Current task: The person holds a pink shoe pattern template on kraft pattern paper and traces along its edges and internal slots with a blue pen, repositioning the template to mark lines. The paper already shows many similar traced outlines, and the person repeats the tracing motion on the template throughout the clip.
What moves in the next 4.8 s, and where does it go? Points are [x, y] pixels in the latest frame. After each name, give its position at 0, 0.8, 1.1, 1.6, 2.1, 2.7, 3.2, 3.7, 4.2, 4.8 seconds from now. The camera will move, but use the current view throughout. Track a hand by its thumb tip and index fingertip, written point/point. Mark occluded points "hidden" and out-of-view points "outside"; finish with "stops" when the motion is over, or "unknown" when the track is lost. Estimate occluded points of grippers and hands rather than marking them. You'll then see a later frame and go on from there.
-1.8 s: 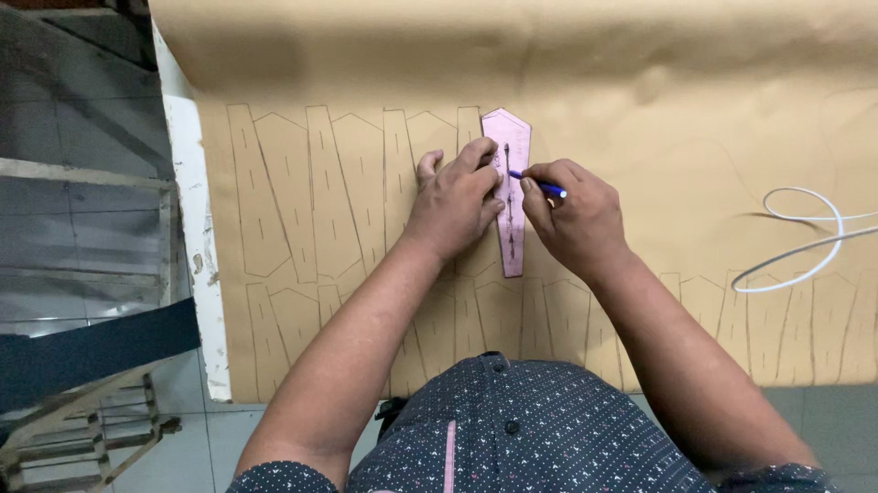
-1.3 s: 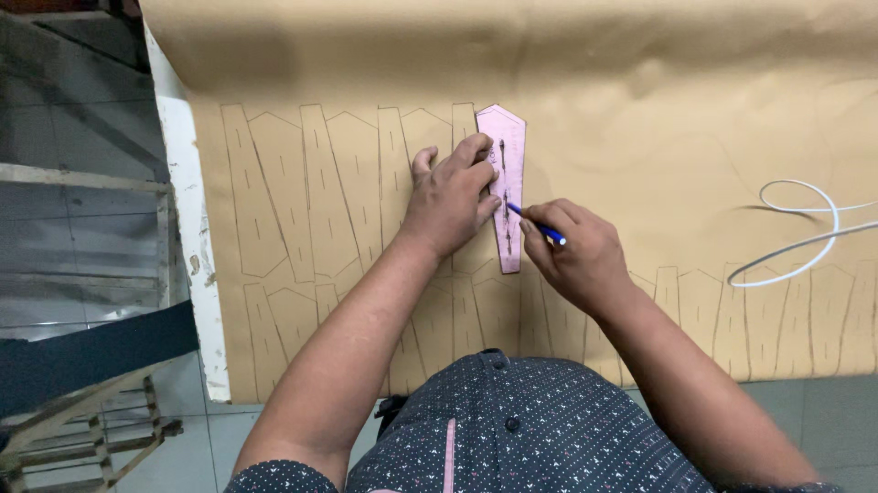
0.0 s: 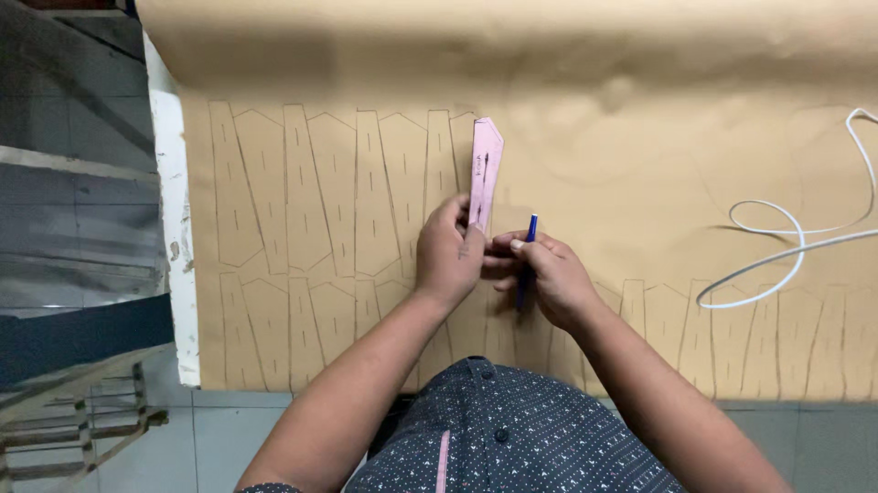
pink pattern template: [483, 185] [512, 192] [511, 193] [513, 193] [512, 192] [511, 193] [508, 196] [504, 194] [522, 191] [519, 193]
blue pen: [528, 251] [548, 209] [553, 203] [555, 204] [550, 211] [547, 213] [536, 168] [512, 155] [536, 101] [566, 242]
left hand: [478, 223]/[468, 194] [490, 228]/[498, 180] [492, 226]/[499, 183] [494, 239]/[500, 182] [494, 239]/[501, 181] [495, 239]/[506, 184] [513, 261]/[510, 217] [522, 247]/[515, 223] [516, 237]/[515, 212] [504, 230]/[510, 205]
right hand: [522, 243]/[502, 243] [521, 219]/[535, 208] [520, 218]/[535, 211] [523, 216]/[538, 202] [524, 216]/[534, 196] [521, 217]/[532, 199] [513, 175]/[524, 176] [491, 161]/[512, 165] [515, 102]/[528, 97] [553, 241]/[560, 235]

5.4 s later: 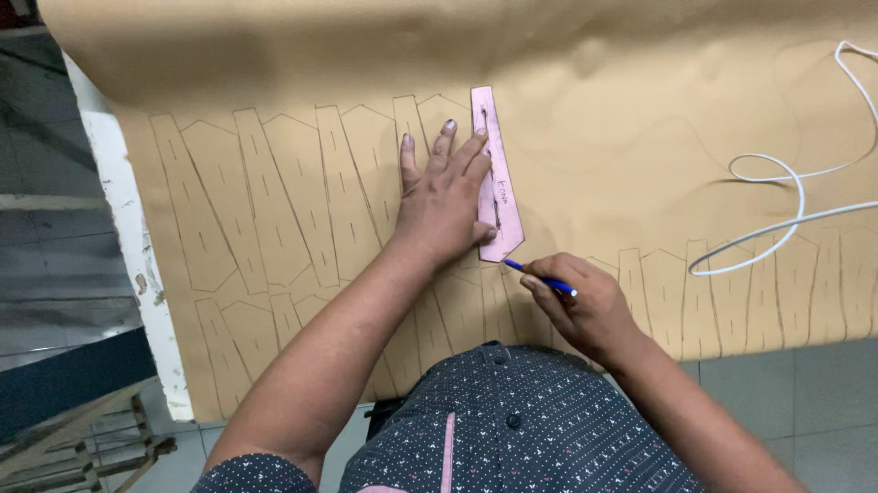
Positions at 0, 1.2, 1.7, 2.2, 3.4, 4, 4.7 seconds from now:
pink pattern template: [495, 175] [493, 176] [494, 176] [493, 177] [573, 224] [527, 166] [526, 170]
blue pen: [540, 278] [532, 219] [532, 174] [531, 145] [588, 230] [576, 181] [566, 179]
left hand: [489, 237]/[488, 160] [481, 205]/[481, 177] [480, 203]/[482, 176] [480, 205]/[481, 177] [519, 219]/[534, 207] [518, 211]/[503, 145] [518, 215]/[505, 154]
right hand: [526, 282]/[530, 272] [516, 220]/[521, 214] [517, 175]/[521, 162] [516, 146]/[520, 134] [581, 200]/[558, 221] [538, 191]/[548, 188] [535, 198]/[553, 194]

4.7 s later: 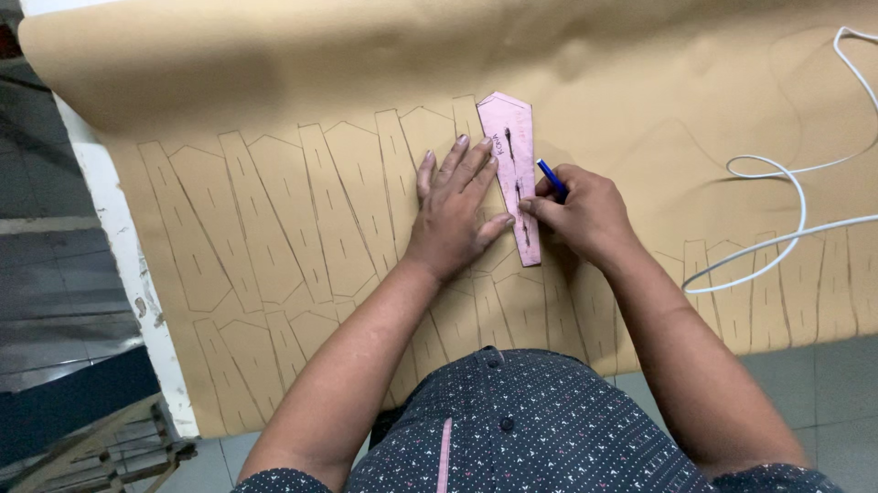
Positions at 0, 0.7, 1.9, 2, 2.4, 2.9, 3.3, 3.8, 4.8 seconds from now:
blue pen: [557, 183] [554, 182] [550, 185] [549, 181] [531, 156] [503, 112] [517, 75] [571, 102] [566, 291]
left hand: [510, 222]/[493, 161] [515, 235]/[501, 165] [518, 233]/[503, 166] [516, 233]/[509, 173] [530, 232]/[518, 191] [522, 234]/[523, 209] [520, 230]/[523, 208] [517, 227]/[523, 202] [513, 228]/[516, 187]
right hand: [526, 204]/[545, 199] [525, 204]/[546, 199] [526, 205]/[550, 200] [526, 199]/[546, 191] [509, 163]/[523, 160] [479, 123]/[500, 122] [494, 78]/[511, 73] [552, 97]/[562, 97] [548, 292]/[552, 282]

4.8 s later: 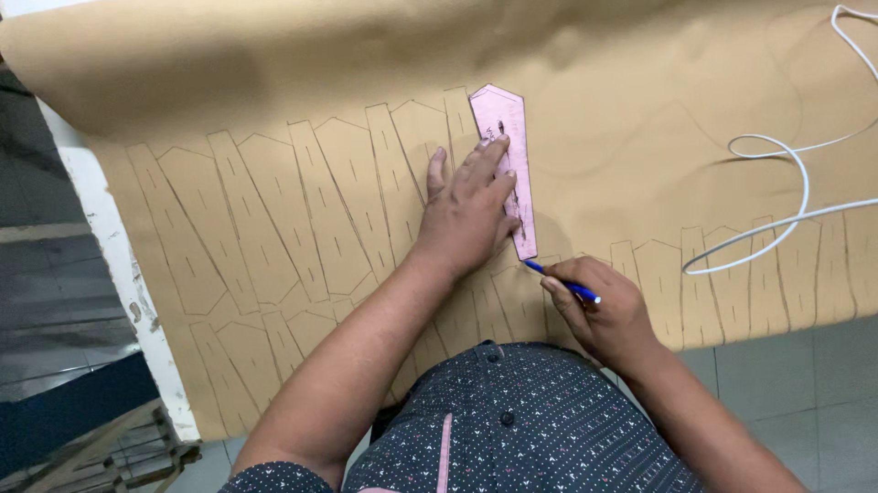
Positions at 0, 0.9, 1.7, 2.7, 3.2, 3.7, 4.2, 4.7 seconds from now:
blue pen: [564, 282] [555, 201] [562, 215] [590, 207] [676, 265] [674, 264] [670, 244] [502, 124]
left hand: [509, 220]/[511, 179] [502, 195]/[499, 174] [504, 198]/[503, 173] [496, 213]/[498, 170] [434, 314]/[409, 274] [426, 316]/[399, 278] [427, 317]/[399, 278] [428, 322]/[402, 284]
right hand: [546, 284]/[550, 273] [540, 198]/[543, 192] [547, 215]/[551, 208] [585, 215]/[581, 197] [671, 266]/[677, 246] [672, 268]/[674, 246] [662, 249]/[665, 235] [492, 162]/[511, 75]

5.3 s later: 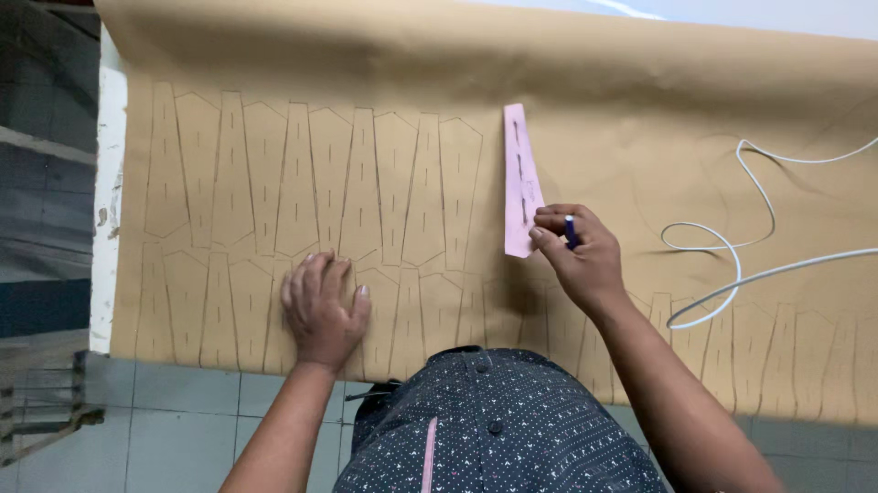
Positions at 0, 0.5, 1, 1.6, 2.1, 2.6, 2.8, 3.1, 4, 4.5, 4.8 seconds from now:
pink pattern template: [521, 182] [493, 192] stops
blue pen: [571, 237] [528, 228] [524, 234] [523, 237] [525, 236] [524, 240] [527, 219] [520, 152] [511, 101] [531, 139] [540, 255]
left hand: [363, 291]/[348, 263] [470, 244]/[477, 193] [470, 246]/[479, 197] [468, 247]/[478, 199] [470, 246]/[480, 198] [473, 252]/[483, 200] [470, 248]/[481, 205] [492, 245]/[480, 198] [490, 231]/[495, 194] [481, 228]/[491, 207] [472, 227]/[485, 198]
right hand: [535, 230]/[534, 217] [502, 243]/[515, 243] [497, 248]/[516, 245] [495, 247]/[514, 221] [496, 248]/[513, 216] [497, 247]/[512, 217] [509, 222]/[517, 208] [501, 154]/[508, 156] [494, 105]/[504, 104] [510, 139]/[521, 137] [522, 252]/[529, 248]

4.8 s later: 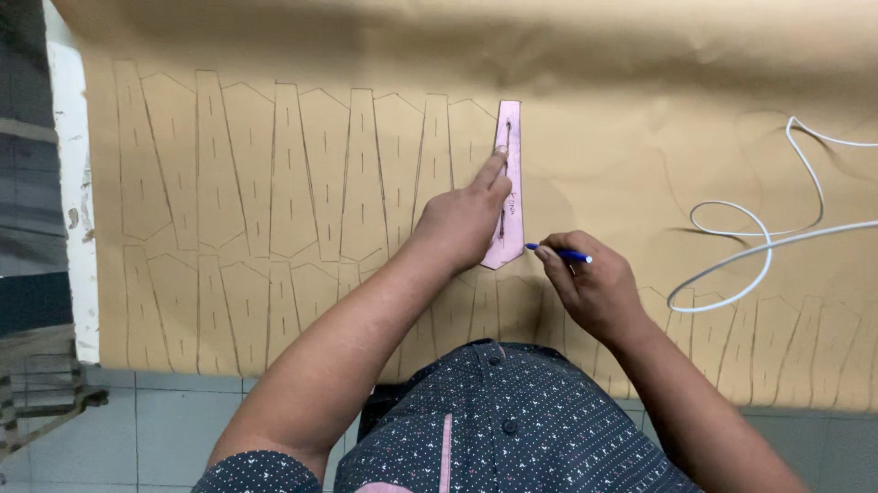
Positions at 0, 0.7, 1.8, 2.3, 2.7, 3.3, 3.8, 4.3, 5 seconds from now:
pink pattern template: [510, 185] [508, 185] [506, 186] [506, 187] [506, 185] [505, 185] [526, 186] [552, 179] [539, 187]
blue pen: [560, 253] [527, 285] [552, 155] [545, 155] [544, 199] [555, 243] [551, 249] [595, 209] [575, 208]
left hand: [483, 220]/[497, 188] [481, 233]/[504, 181] [494, 198]/[494, 194] [492, 201]/[492, 190] [492, 200]/[487, 192] [486, 197]/[489, 188] [489, 218]/[499, 195] [527, 221]/[529, 164] [523, 231]/[523, 176]
right hand: [540, 251]/[547, 246] [508, 291]/[513, 282] [538, 157]/[544, 141] [529, 155]/[536, 149] [525, 199]/[531, 193] [534, 237]/[538, 239] [542, 251]/[524, 247] [559, 213]/[563, 214] [541, 217]/[554, 214]

